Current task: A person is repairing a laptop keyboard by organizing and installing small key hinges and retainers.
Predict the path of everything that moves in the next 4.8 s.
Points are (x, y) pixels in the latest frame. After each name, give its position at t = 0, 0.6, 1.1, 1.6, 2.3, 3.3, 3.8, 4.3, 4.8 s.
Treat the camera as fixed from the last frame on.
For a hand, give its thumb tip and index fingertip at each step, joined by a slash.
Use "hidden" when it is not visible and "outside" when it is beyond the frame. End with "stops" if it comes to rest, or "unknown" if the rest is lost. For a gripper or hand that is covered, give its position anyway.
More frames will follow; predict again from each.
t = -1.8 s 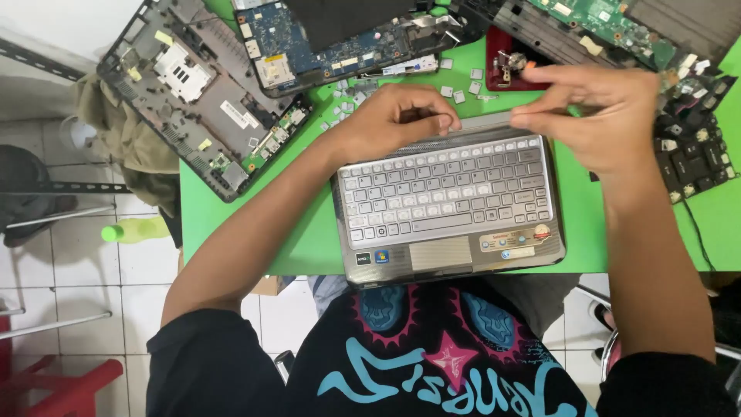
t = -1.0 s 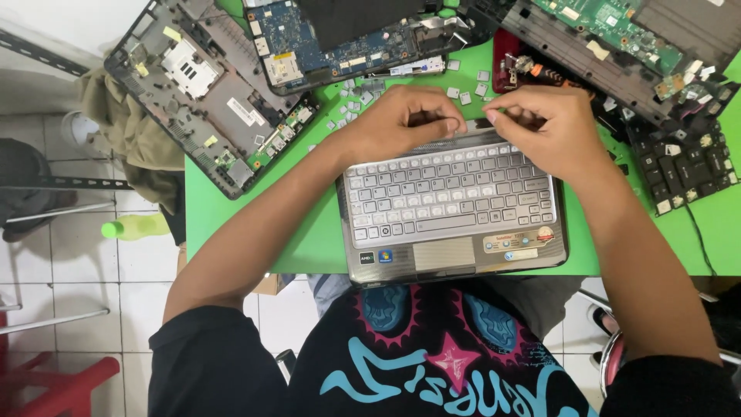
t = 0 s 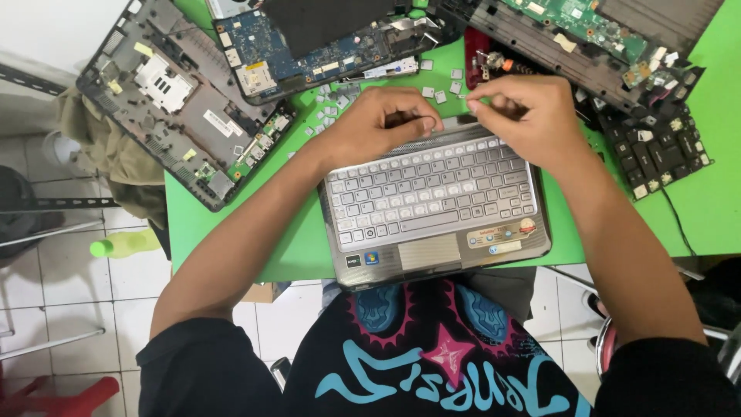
left hand: (432, 125)/(443, 129) (448, 159)/(445, 156) (386, 99)/(385, 105) (376, 133)/(357, 127) (359, 113)/(350, 110) (388, 113)/(396, 105) (387, 115)/(401, 101) (340, 69)/(340, 62) (332, 103)/(333, 107)
right hand: (470, 103)/(467, 99) (478, 129)/(481, 121) (470, 156)/(487, 126) (455, 159)/(466, 132) (473, 113)/(464, 103) (498, 74)/(490, 71) (489, 78)/(481, 81) (468, 101)/(463, 98) (406, 106)/(408, 104)

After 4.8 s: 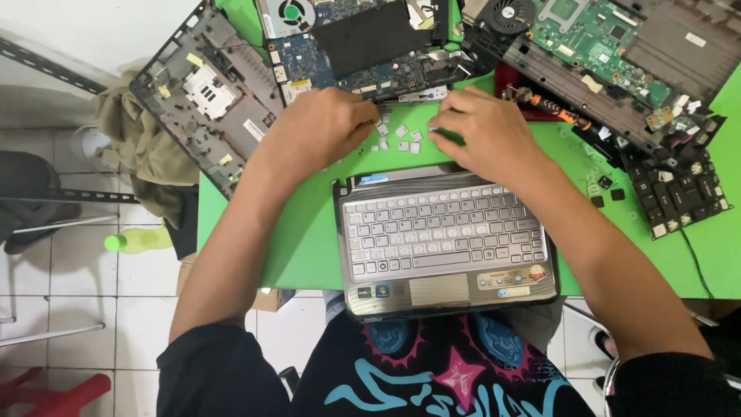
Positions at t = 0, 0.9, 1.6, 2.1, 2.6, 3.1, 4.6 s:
tiny plastic key hinge: hidden hidden hidden hidden (472, 222) (488, 214) (477, 215)
left hand: (364, 124)/(365, 128) (426, 163)/(411, 179) (476, 247)/(469, 225) (473, 248)/(466, 224) (481, 237)/(474, 225) (484, 221)/(493, 217) (470, 213)/(486, 193)
right hand: (434, 133)/(436, 131) (459, 138)/(451, 135) (444, 147)/(436, 144) (442, 149)/(437, 146) (474, 126)/(463, 123) (490, 214)/(489, 203) (486, 238)/(482, 223)

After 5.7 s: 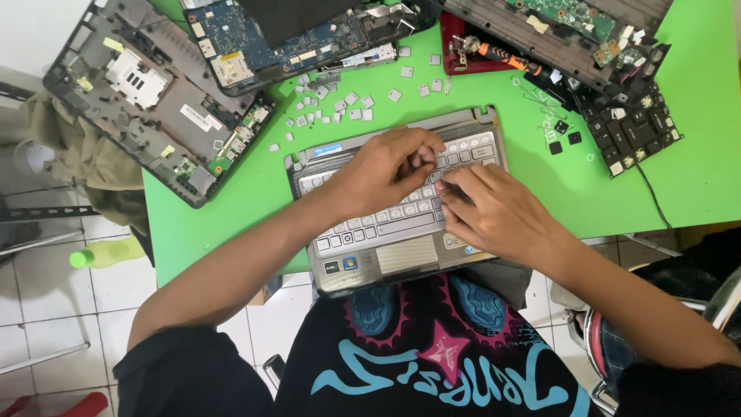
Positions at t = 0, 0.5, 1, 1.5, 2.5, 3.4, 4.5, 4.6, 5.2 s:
small silver keycap: hidden hidden hidden (365, 103) (415, 32) outside (388, 78) (385, 81) (375, 95)
left hand: (432, 170)/(444, 151) (349, 80)/(362, 74) (345, 102)/(335, 92) (335, 104)/(327, 102) (353, 106)/(349, 89) (354, 95)/(359, 89) (360, 91)/(370, 85) (369, 96)/(370, 87) (369, 101)/(366, 99)
right hand: (441, 207)/(448, 198) (450, 176)/(437, 160) (356, 122)/(360, 108) (367, 103)/(368, 99) (422, 35)/(410, 24) (475, 1)/outside (392, 79)/(389, 57) (389, 85)/(388, 72) (379, 98)/(376, 91)

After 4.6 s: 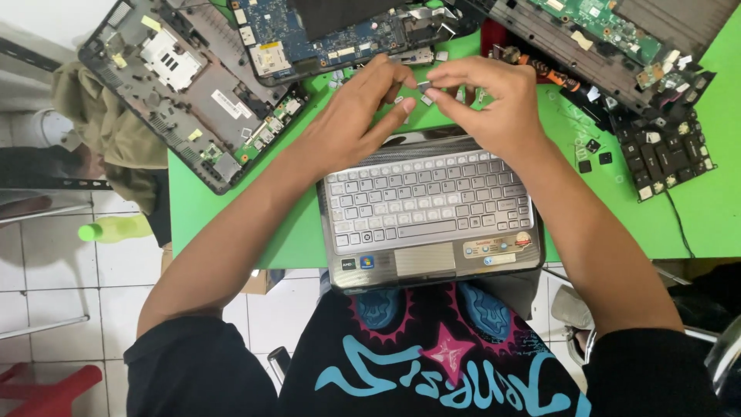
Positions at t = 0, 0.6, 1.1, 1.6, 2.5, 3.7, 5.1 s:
small silver keycap: (424, 87) (413, 100) (422, 88) (444, 72) (411, 116) (446, 104) (470, 93)
small silver keycap: hidden (396, 105) (394, 91) (388, 81) (406, 121) (401, 100) hidden
left hand: (410, 101)/(411, 92) (407, 106)/(404, 104) (388, 73)/(420, 90) (387, 73)/(409, 72) (407, 129)/(405, 115) (389, 84)/(403, 69) (402, 96)/(389, 97)
right hand: (428, 91)/(428, 78) (416, 104)/(414, 96) (424, 93)/(423, 79) (459, 73)/(445, 63) (415, 116)/(415, 110) (447, 107)/(446, 101) (481, 80)/(479, 72)

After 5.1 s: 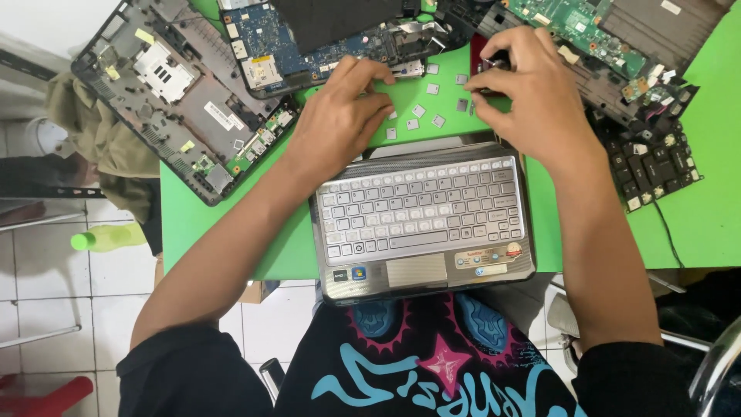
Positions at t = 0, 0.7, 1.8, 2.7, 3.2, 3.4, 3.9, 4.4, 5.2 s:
silver laptop base with keyboard: (421, 219) (421, 219) (477, 171) (410, 227) stops
left hand: (394, 109)/(382, 109) (389, 95)/(373, 96) (359, 97)/(340, 91) (354, 122)/(338, 99) (352, 108)/(336, 99) (349, 103)/(330, 104) (349, 109)/(336, 101) (344, 104)/(329, 113) (346, 107)/(337, 112)
right hand: (472, 93)/(470, 85) (459, 91)/(462, 84) (502, 87)/(503, 102) (392, 166)/(417, 154) (394, 147)/(414, 142) (418, 118)/(427, 124) (438, 100)/(441, 117) (450, 89)/(445, 103) (451, 90)/(446, 103)

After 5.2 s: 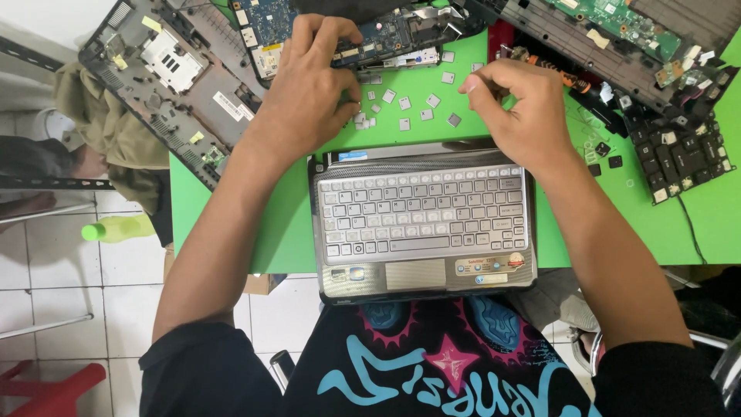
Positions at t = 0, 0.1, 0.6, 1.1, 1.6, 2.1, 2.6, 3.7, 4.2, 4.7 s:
small silver keycap: (454, 119) (454, 119) (438, 118) (423, 116) stops
left hand: (358, 98)/(349, 104) (357, 101)/(349, 107) (417, 129)/(410, 125) (412, 98)/(403, 68) (339, 78)/(339, 36) (327, 90)/(333, 101) (336, 85)/(333, 86) (355, 120)/(339, 119) (367, 119)/(354, 108) (368, 117)/(350, 113)
right hand: (469, 79)/(463, 94) (473, 76)/(466, 89) (447, 112)/(442, 100) (428, 122)/(427, 105) (422, 134)/(420, 129) (429, 131)/(424, 122) (433, 126)/(425, 117) (458, 118)/(450, 109) stops

